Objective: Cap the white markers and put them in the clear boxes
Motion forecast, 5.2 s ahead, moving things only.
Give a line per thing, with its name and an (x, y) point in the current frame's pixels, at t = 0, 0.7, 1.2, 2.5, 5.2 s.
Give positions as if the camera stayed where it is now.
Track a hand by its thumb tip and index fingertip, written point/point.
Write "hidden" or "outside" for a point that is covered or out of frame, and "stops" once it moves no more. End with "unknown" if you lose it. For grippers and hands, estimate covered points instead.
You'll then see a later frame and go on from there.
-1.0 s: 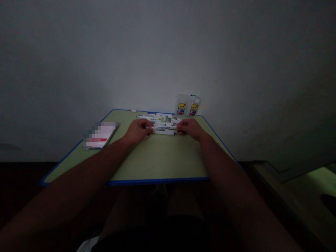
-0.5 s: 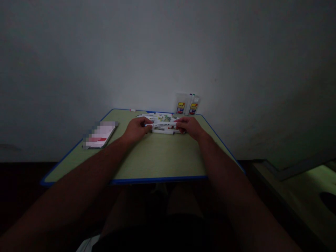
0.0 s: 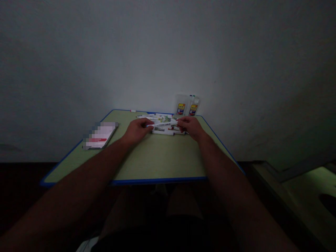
white marker: (163, 124) (166, 123) (169, 120) (203, 93) (195, 103)
left hand: (153, 127)/(153, 125) (153, 129)/(157, 125) (154, 130)/(158, 125) (158, 133)/(159, 126) (158, 133)/(159, 127)
right hand: (176, 122)/(177, 122) (178, 117)/(180, 118) (181, 112)/(183, 113) (212, 84)/(211, 83) (199, 92)/(198, 92)

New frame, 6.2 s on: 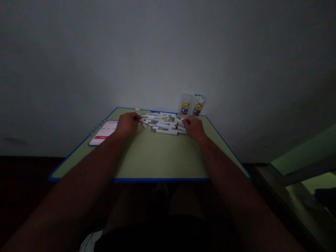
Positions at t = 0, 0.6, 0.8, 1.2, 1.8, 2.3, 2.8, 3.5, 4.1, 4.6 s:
white marker with purple ends: (166, 131) (165, 131) (165, 131) (166, 133) (166, 136) (174, 127) (177, 127) stops
left hand: (138, 120)/(141, 119) (136, 126)/(142, 120) (136, 127)/(142, 121) (138, 128)/(144, 122) (139, 129)/(146, 123) (142, 129)/(144, 127) (143, 128)/(145, 125) (148, 126)/(148, 124) (148, 126)/(149, 124) (149, 125)/(150, 121)
right hand: (184, 121)/(182, 122) (173, 134)/(169, 129) (173, 135)/(168, 130) (173, 135)/(168, 132) (171, 137)/(167, 134) (174, 128)/(173, 125) (175, 125)/(175, 125) (175, 125)/(178, 127) stops

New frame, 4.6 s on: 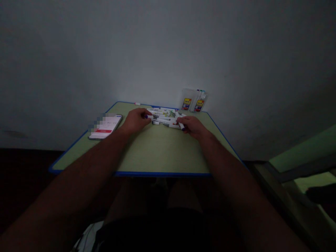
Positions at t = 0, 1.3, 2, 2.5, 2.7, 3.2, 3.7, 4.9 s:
white marker with purple ends: (180, 122) (179, 124) (174, 122) (173, 122) (172, 122) (170, 123) (169, 123) (168, 120)
white marker cap: (150, 117) (152, 118) (151, 118) (154, 120) stops
left hand: (150, 120)/(151, 116) (153, 119)/(153, 119) (152, 120)/(153, 118) (155, 121)/(156, 120) (156, 123)/(157, 120) (157, 123)/(158, 121) (158, 124)/(159, 121) (154, 122)/(156, 120)
right hand: (176, 119)/(178, 123) (174, 122)/(174, 123) (176, 122)/(179, 123) (174, 124)/(177, 125) (174, 125)/(176, 125) (173, 126)/(174, 126) (173, 126)/(173, 124) (173, 124)/(171, 119)

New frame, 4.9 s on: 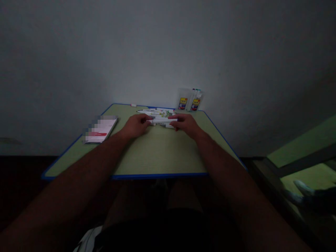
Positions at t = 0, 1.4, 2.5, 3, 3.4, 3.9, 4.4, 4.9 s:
right hand: (169, 124)/(168, 119) (172, 124)/(171, 122) (175, 121)/(175, 120) (173, 122)/(173, 120) (171, 123)/(171, 121) (172, 125)/(170, 122) (171, 123)/(170, 120) (168, 123)/(166, 118)

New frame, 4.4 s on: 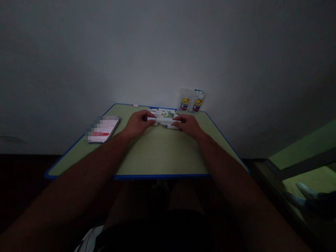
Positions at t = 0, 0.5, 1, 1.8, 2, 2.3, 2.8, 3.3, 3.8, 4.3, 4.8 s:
white marker with purple ends: (165, 120) (164, 121) (163, 119) (165, 121) (165, 121) (165, 122) (166, 119) (170, 119) (190, 106) (212, 82) (211, 84)
white marker cap: (151, 119) (151, 122) (149, 120) (151, 122) (151, 123) (152, 123) (153, 121) (157, 123) (182, 114) (204, 90) (204, 92)
left hand: (154, 122)/(154, 119) (154, 124)/(153, 122) (152, 122)/(152, 120) (154, 124)/(153, 123) (155, 124)/(153, 124) (156, 125)/(153, 125) (157, 124)/(157, 119) (156, 125)/(158, 121) (157, 130)/(158, 123) (157, 133)/(159, 127) (157, 134)/(159, 128)
right hand: (173, 124)/(172, 121) (170, 124)/(168, 118) (175, 119)/(174, 117) (176, 122)/(179, 121) (177, 122)/(179, 121) (176, 122)/(179, 121) (179, 118)/(181, 116) (182, 114)/(184, 113) (202, 95)/(203, 94) (224, 68)/(226, 65) (222, 69)/(223, 67)

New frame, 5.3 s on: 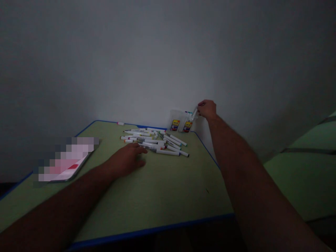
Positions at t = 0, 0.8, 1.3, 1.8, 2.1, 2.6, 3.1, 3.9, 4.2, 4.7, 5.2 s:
white marker: (167, 152) (167, 152) (167, 152) (167, 152) (167, 152) (167, 152) (164, 156) (163, 157) (162, 159) (162, 160) (170, 156)
left hand: (144, 162)/(147, 153) (144, 162)/(147, 153) (144, 161)/(146, 153) (141, 157)/(140, 154) (127, 148)/(132, 144) (127, 148)/(130, 143) (129, 150)/(132, 144) (130, 150)/(134, 144) (130, 150)/(134, 144) (130, 150)/(133, 144) (136, 151)/(139, 143)
right hand: (198, 108)/(197, 106) (194, 116)/(192, 113) (197, 113)/(196, 111) (187, 117)/(186, 126) (180, 128)/(179, 137) (173, 142)/(171, 140) (168, 152)/(164, 151) (167, 154)/(165, 154) (167, 157)/(165, 154) (166, 158)/(164, 157) (166, 153)/(166, 149)

